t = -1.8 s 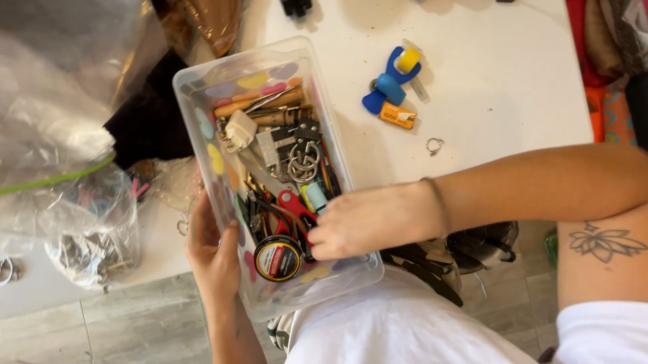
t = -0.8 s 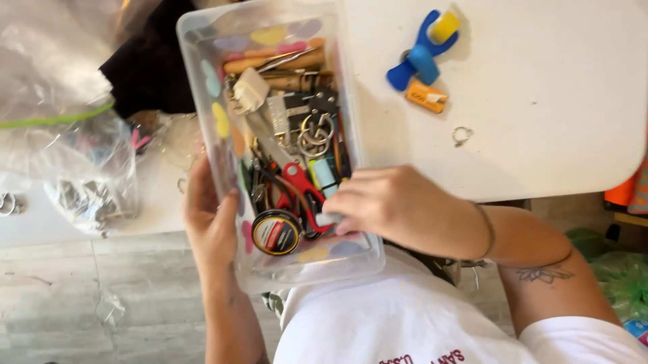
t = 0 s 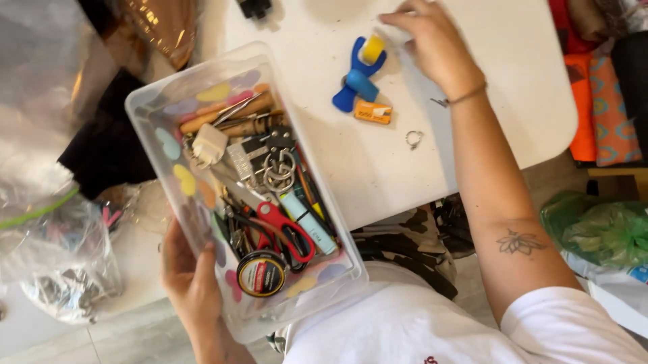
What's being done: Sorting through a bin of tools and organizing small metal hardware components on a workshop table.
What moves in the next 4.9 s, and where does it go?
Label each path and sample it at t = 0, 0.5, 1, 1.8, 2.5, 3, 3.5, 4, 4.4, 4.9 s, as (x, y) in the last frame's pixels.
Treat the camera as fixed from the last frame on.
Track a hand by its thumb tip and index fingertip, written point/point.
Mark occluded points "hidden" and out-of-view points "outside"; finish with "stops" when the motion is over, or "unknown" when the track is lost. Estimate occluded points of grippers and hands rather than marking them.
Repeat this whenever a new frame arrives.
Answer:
clear plastic bin with heart pattern: (248, 192) (240, 191) (249, 187) (244, 188) (241, 191) (250, 197) (271, 191) (278, 176) (278, 176) (283, 180)
small clear plastic strip: (390, 32) (414, 56) (490, 197) hidden hidden hidden hidden hidden hidden hidden
small orange box: (373, 112) (373, 112) (373, 112) (364, 115) (295, 280) (328, 252) stops
blue roller tool with yellow wheel: (359, 73) (359, 73) (359, 73) (359, 73) (359, 73) (359, 73) (376, 73) (322, 193) (325, 196) (329, 196)
light blue oblong tool: (361, 85) (361, 85) (361, 85) (361, 85) (361, 85) (361, 85) (377, 67) (357, 141) (340, 204) (310, 193)
left hand: (213, 246)/(183, 212) (208, 245)/(178, 213) (212, 243)/(187, 204) (215, 243)/(181, 217) (205, 246)/(178, 212) (208, 247)/(178, 214) (233, 239)/(204, 204) (235, 226)/(204, 187) (238, 222)/(206, 187) (237, 230)/(206, 191)
right hand: (407, 45)/(380, 21) (411, 63)/(417, 30) (499, 211)/(495, 194) (380, 135)/(376, 117) (321, 266)/(311, 276) (326, 143)/(318, 127) (369, 88)/(358, 77) (331, 214)/(319, 219) (367, 217)/(318, 217) (304, 209)/(304, 191)

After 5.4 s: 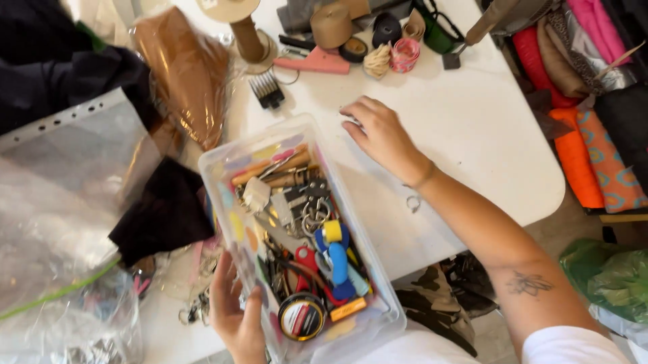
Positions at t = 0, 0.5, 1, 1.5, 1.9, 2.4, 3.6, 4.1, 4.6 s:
clear plastic bin with heart pattern: (301, 243) (301, 231) (302, 243) (300, 244) (302, 247) (306, 249) (294, 259) (286, 278) (290, 273)
pink and black hand tool: (314, 61) (328, 83) (355, 121) (266, 236) (294, 188) (287, 184) (277, 201) stops
black tape roll: (353, 50) (353, 50) (353, 50) (353, 50) (353, 50) (353, 50) (293, 174) (287, 171) (287, 171)
black clipper comb: (266, 90) (266, 90) (266, 90) (266, 90) (266, 90) (266, 90) (266, 90) (246, 117) (244, 182)
left hand: (261, 289)/(228, 256) (262, 281)/(231, 246) (259, 285)/(233, 252) (261, 291)/(225, 255) (259, 293)/(225, 258) (264, 291)/(230, 255) (257, 299)/(223, 267) (241, 330)/(206, 296) (242, 316)/(211, 279)
right hand: (341, 126)/(338, 115) (320, 93)/(317, 92) (336, 140)/(356, 117) (287, 252)/(249, 224) (280, 236)/(256, 238) (284, 228)/(286, 236) (306, 188)/(291, 181) (271, 112)/(233, 120) (247, 202)/(223, 175)

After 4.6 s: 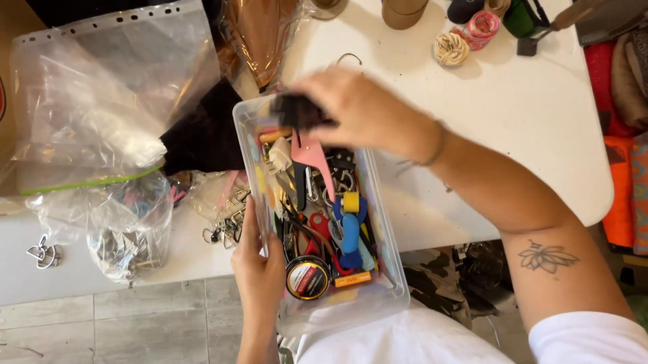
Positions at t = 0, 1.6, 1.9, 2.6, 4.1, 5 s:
clear plastic bin with heart pattern: (320, 212) hidden (334, 163) (357, 178) (342, 176) (343, 172)
black clipper comb: (300, 111) (320, 104) stops
wooden-handled hammer: (565, 18) outside (525, 5) (481, 144) (310, 153) (310, 153)
dark green sunglasses: (523, 16) (523, 16) outside (409, 157) (370, 244) (370, 244)
right hand: (301, 128)/(287, 94) (539, 32)/(569, 9) (500, 31)/(520, 20) (449, 176)/(444, 146) (336, 204)/(317, 161) (443, 187)/(455, 179)

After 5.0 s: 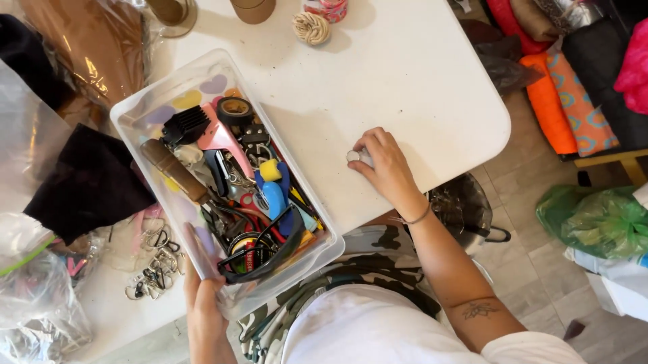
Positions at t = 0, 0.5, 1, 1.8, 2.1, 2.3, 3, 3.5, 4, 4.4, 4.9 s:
clear plastic bin with heart pattern: (228, 184) (267, 178) (356, 117) (420, 54) (345, 108) stops
small metal ring: (353, 157) (391, 137) (497, 162) (540, 128) (390, 165) (304, 187) (204, 226) (203, 224) stops
small translucent plastic bag: (40, 324) (40, 324) (40, 324) (40, 324) (40, 324) (40, 324) (24, 324) (63, 282) (238, 169) (251, 166) (254, 161)
bunch of silver D-rings: (35, 342) (35, 342) (35, 342) (35, 342) (35, 342) (35, 342) (16, 346) (77, 294) (250, 194) (265, 180) (270, 182)
left hand: (218, 281)/(187, 227) (265, 279)/(233, 219) (355, 205)/(315, 154) (408, 147)/(386, 105) (255, 227)/(249, 214) (150, 285)/(138, 278) (64, 316)/(65, 305) (29, 298)/(10, 299) (187, 181)/(210, 174) (266, 207)/(238, 176) (268, 220)/(240, 183)
right hand: (350, 162)/(357, 150) (388, 137)/(393, 130) (500, 150)/(474, 147) (548, 116)/(524, 116) (460, 156)/(448, 155) (294, 187)/(277, 184) (176, 243)/(170, 233) (153, 264)/(153, 214) (259, 174)/(259, 157) (279, 184)/(281, 153) (297, 211)/(288, 155)

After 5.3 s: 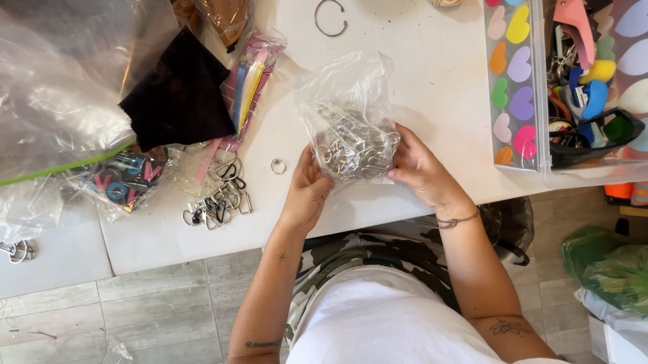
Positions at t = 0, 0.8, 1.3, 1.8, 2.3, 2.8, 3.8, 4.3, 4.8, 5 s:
small translucent plastic bag: (347, 119) (342, 104) (345, 104) (393, 85) (466, 39) (459, 47) stops
bunch of silver D-rings: (353, 145) (344, 108) (342, 107) (349, 101) stops
black fabric piece: (180, 96) (180, 96) (180, 96) (180, 96) (180, 96) (176, 79) (171, 106) (158, 83) (152, 65) (158, 76)
pink packet of colored tools: (249, 86) (249, 86) (249, 86) (249, 86) (249, 86) (228, 54) (213, 44) (210, 30) (190, 19) (190, 19)
zip bag with green seal: (61, 111) (61, 111) (61, 111) (61, 111) (61, 111) (61, 111) (24, 105) (32, 104) stops
clear punched sheet protector: (86, 51) (86, 51) (86, 51) (86, 51) (86, 51) (71, 43) (46, 59) (59, 64) (48, 58) (48, 53)
left hand: (332, 185)/(319, 139) (357, 163)/(337, 126) (369, 142)/(371, 139) (364, 166)/(354, 149) (300, 131)/(299, 117) (221, 95)/(233, 76) (274, 111)/(266, 94) (200, 91)/(202, 66) (184, 90)/(173, 68) (125, 130)/(95, 99)
right hand: (388, 180)/(387, 126) (373, 140)/(370, 118) (373, 151)/(384, 110) (442, 72)/(419, 50) (459, 95)/(470, 73) (425, 116)/(462, 79) (420, 122)/(452, 86) (420, 121)/(450, 88) (423, 123)/(452, 89) (422, 124)/(444, 94)

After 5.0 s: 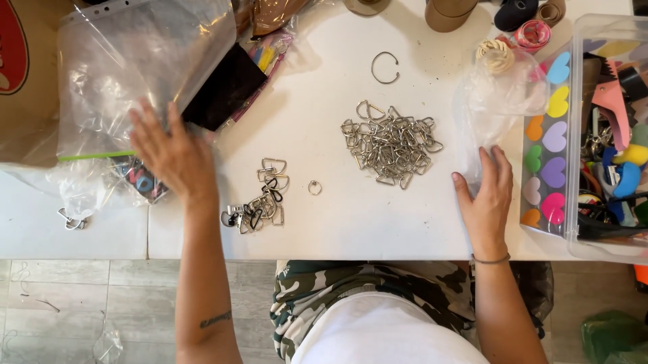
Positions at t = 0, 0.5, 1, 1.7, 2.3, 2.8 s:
small translucent plastic bag: (494, 111) (369, 119) (304, 113) (310, 97) stops
zip bag with green seal: (122, 101) (128, 109) (121, 118) (136, 106) stops
clear punched sheet protector: (147, 61) (155, 71) (135, 77) (158, 69) stops
bag of colorful letters: (144, 177) (123, 184) (99, 189) (150, 172) stops
empty clear cellophane bag: (86, 187) (86, 187) (86, 187) (78, 172) (162, 224) (310, 223)
left hand: (189, 132)/(176, 104) (188, 148)/(179, 130) (161, 170)/(158, 161) (83, 190)/(48, 190) (71, 266)/(85, 264) (226, 254)/(255, 204)
right hand: (455, 173)/(479, 150) (384, 181)/(386, 174) (294, 165)/(298, 151) (234, 178)/(248, 141) (235, 222)/(203, 196) (334, 208)/(345, 216)

